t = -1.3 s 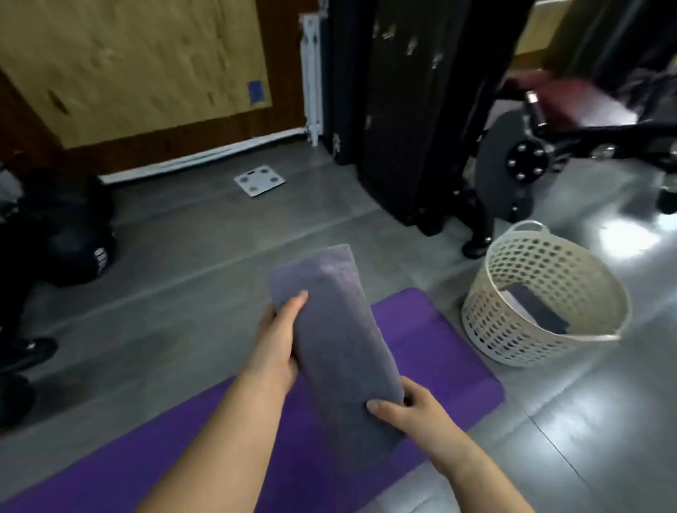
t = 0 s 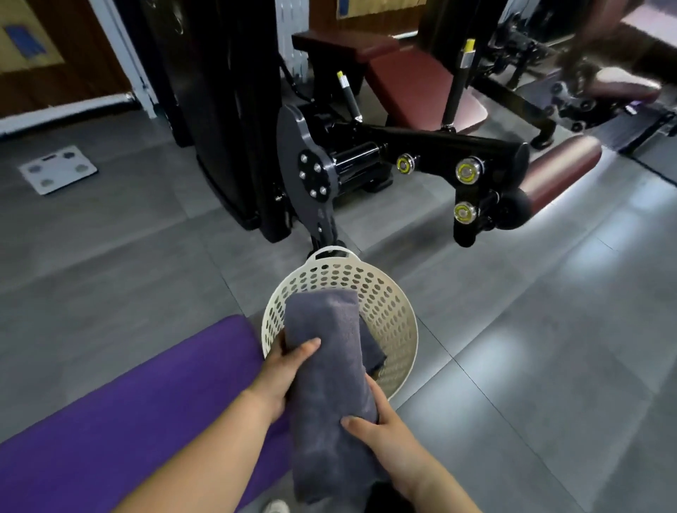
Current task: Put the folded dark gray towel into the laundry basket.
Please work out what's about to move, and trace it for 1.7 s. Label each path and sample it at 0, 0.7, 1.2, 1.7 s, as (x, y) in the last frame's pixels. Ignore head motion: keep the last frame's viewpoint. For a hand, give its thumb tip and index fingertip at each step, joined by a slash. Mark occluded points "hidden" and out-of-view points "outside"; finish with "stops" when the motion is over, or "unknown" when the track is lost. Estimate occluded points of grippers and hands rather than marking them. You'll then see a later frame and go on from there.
folded dark gray towel: (330, 393) (348, 337) (338, 350) (333, 344)
left hand: (324, 342)/(311, 324) (303, 380)/(282, 377) (305, 373)/(286, 376) (305, 384)/(287, 376)
right hand: (340, 436)/(342, 376) (357, 345)/(352, 337) (333, 343)/(340, 337) (330, 332)/(334, 328)

